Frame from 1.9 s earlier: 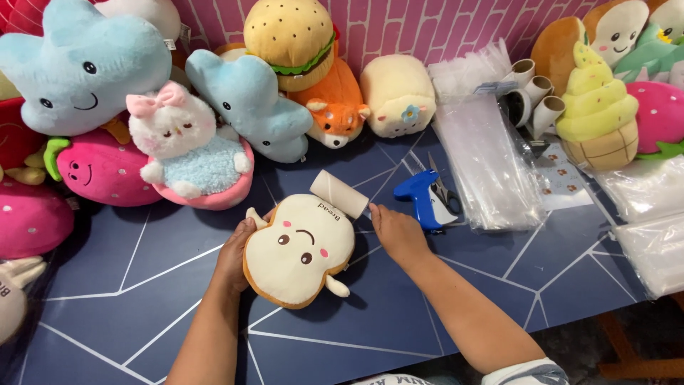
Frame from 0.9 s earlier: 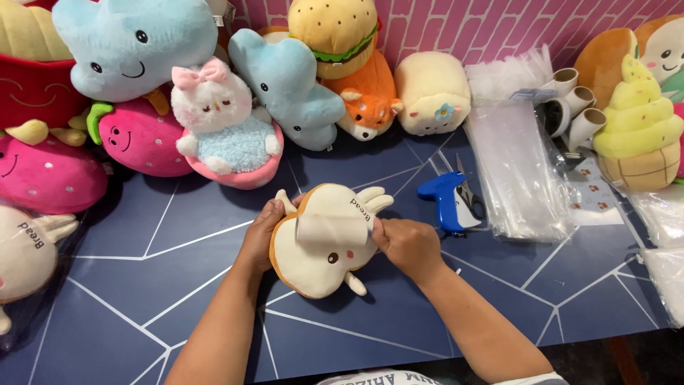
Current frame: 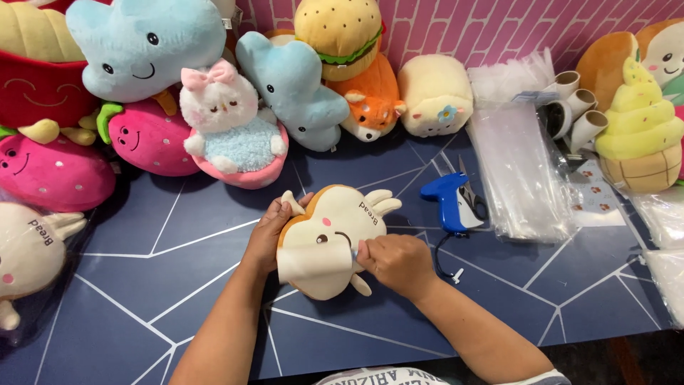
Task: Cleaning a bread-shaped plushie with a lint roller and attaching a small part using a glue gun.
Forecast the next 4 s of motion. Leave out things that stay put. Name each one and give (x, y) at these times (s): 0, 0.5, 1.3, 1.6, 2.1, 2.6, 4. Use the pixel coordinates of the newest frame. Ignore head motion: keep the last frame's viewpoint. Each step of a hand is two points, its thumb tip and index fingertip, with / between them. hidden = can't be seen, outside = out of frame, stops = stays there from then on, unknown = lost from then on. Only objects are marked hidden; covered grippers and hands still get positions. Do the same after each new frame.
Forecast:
bread-slice plushie: (327, 240) (326, 234) (317, 228) (322, 231) (322, 230) (314, 248) (353, 250)
lint roller with blue handle: (318, 260) (353, 223) (358, 231) (364, 204) (370, 190) (395, 178) (373, 205)
left hand: (286, 201)/(293, 202) (280, 198)/(291, 199) (274, 195)/(285, 196) (277, 195)/(288, 198) (308, 255)/(288, 205) (280, 219)/(285, 196) (329, 247)/(319, 194)
right hand: (363, 243)/(374, 250) (391, 215)/(404, 236) (390, 212)/(407, 232) (396, 203)/(409, 229) (407, 197)/(414, 226) (431, 185)/(431, 218) (417, 204)/(424, 228)

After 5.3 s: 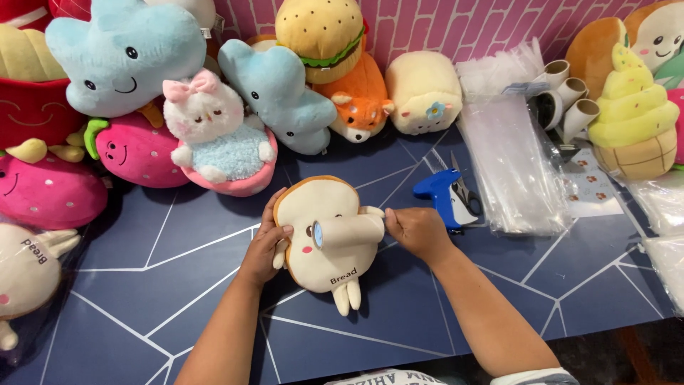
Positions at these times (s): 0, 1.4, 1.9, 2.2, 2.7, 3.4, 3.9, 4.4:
bread-slice plushie: (324, 235) (327, 232) (328, 231) (335, 232) (339, 232) (341, 230) (335, 227) (333, 224)
lint roller with blue handle: (351, 231) (336, 254) (330, 292) (341, 222) (343, 216) (345, 203) (366, 193) (364, 228)
left hand: (289, 228)/(283, 190) (292, 220)/(285, 192) (292, 220)/(284, 196) (299, 227)/(288, 192) (328, 270)/(287, 191) (327, 270)/(292, 191) (319, 262)/(289, 189) (317, 255)/(288, 185)
right hand: (387, 213)/(402, 232) (378, 231)/(395, 242) (364, 252)/(383, 262) (386, 214)/(398, 236) (391, 211)/(403, 232) (391, 202)/(401, 228) (402, 193)/(410, 221) (395, 206)/(414, 222)

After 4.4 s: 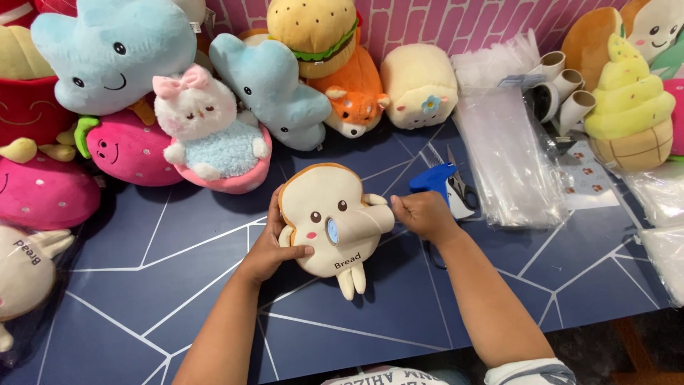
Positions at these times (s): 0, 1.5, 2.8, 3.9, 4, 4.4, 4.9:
lint roller with blue handle: (361, 224) (377, 180) (345, 213) (360, 227) (366, 232) (369, 237) (360, 245)
left hand: (313, 252)/(283, 181) (311, 258)/(280, 183) (317, 256)/(290, 186) (301, 245)/(282, 186) (301, 245)/(282, 187) (300, 249)/(283, 189) (305, 253)/(288, 190)
right hand: (392, 201)/(411, 217) (417, 181)/(423, 210) (389, 201)/(404, 224) (397, 200)/(413, 221) (394, 202)/(415, 219) (395, 201)/(416, 221) (394, 208)/(413, 226)

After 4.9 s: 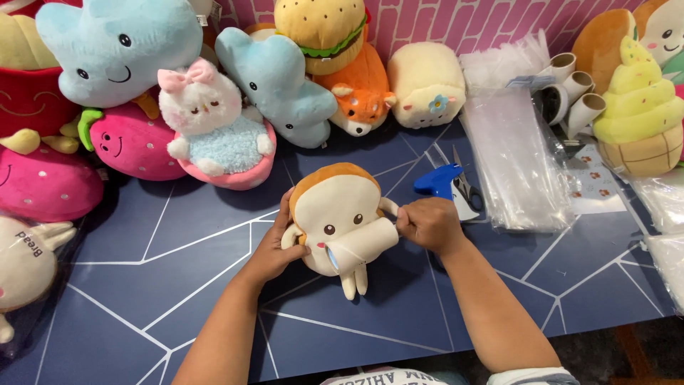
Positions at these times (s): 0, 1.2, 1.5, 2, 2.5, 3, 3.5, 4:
lint roller with blue handle: (363, 245) (351, 244) (346, 233) (344, 275) (363, 251) (373, 198) (366, 204) (363, 195)
right hand: (398, 208)/(417, 227) (385, 214)/(408, 231) (388, 212)/(407, 233) (374, 234)/(393, 243) (391, 210)/(414, 228) (410, 186)/(420, 217) (409, 194)/(419, 223) (406, 193)/(414, 225)

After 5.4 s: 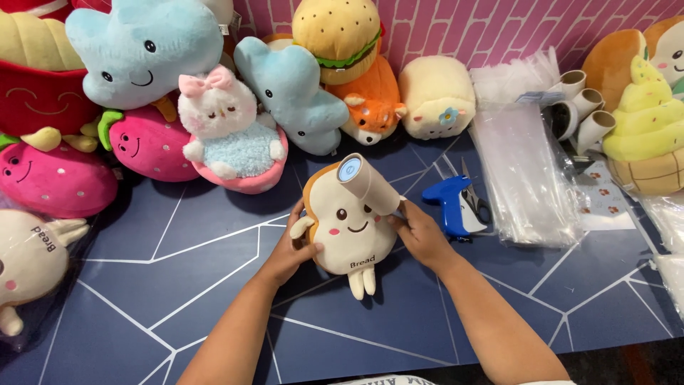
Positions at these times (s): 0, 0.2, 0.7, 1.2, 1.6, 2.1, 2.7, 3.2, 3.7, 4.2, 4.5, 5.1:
bread-slice plushie: (349, 219) (347, 217) (340, 212) (343, 215) (342, 215) (338, 213) (336, 212) (334, 212) (334, 210) (332, 209) (332, 209) (339, 213)
lint roller with blue handle: (370, 185) (361, 189) (341, 229) (348, 203) (336, 215) (334, 243) (356, 210) (358, 246) (365, 238) (374, 201) (370, 199) (361, 197)
left hand: (324, 247)/(305, 196) (344, 261)/(311, 197) (341, 257)/(305, 190) (341, 261)/(310, 193) (333, 261)/(315, 208) (335, 265)/(313, 206) (330, 268)/(305, 211) (331, 265)/(312, 212) (330, 258)/(310, 212) (330, 257)/(311, 211) (329, 257)/(310, 214) (341, 262)/(321, 210)
right hand: (384, 216)/(385, 204) (384, 217)/(384, 206) (380, 236)/(387, 225) (383, 225)/(392, 212) (373, 234)/(382, 223) (375, 246)/(381, 236) (390, 226)/(390, 219) (390, 239)/(398, 241) (396, 233)/(403, 232) (402, 214)/(405, 223) (400, 212)/(406, 225) (394, 218)/(408, 231)

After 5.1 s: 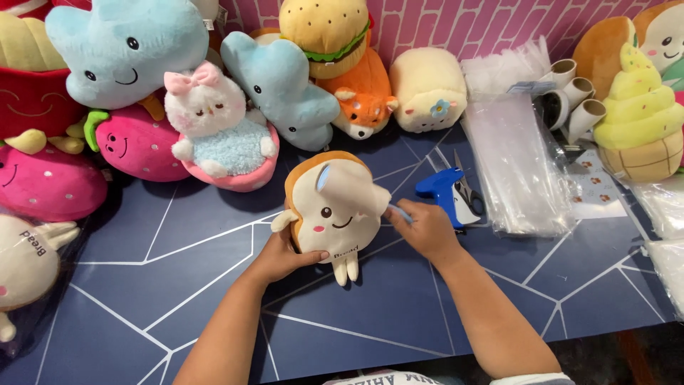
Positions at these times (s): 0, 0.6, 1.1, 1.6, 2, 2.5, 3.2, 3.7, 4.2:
bread-slice plushie: (332, 207) (334, 206) (332, 205) (324, 208) (321, 206) (318, 205) (319, 206) (324, 216) (327, 215)
lint roller with blue handle: (355, 190) (332, 210) (336, 233) (331, 248) (334, 245) (347, 239) (360, 198) (354, 212) (340, 229)
left hand: (336, 257)/(314, 205) (333, 258)/(310, 203) (296, 258)/(296, 194) (307, 230)/(294, 197) (305, 227)/(292, 194) (302, 221)/(292, 194) (305, 224)/(294, 198) (313, 236)/(296, 201) (312, 236)/(295, 199)
right hand: (389, 211)/(403, 223) (370, 225)/(386, 225) (374, 234)/(390, 234) (368, 244)/(385, 241) (372, 241)/(386, 238) (382, 232)/(397, 236) (389, 211)/(402, 223) (386, 217)/(393, 225) (377, 227)/(392, 231)

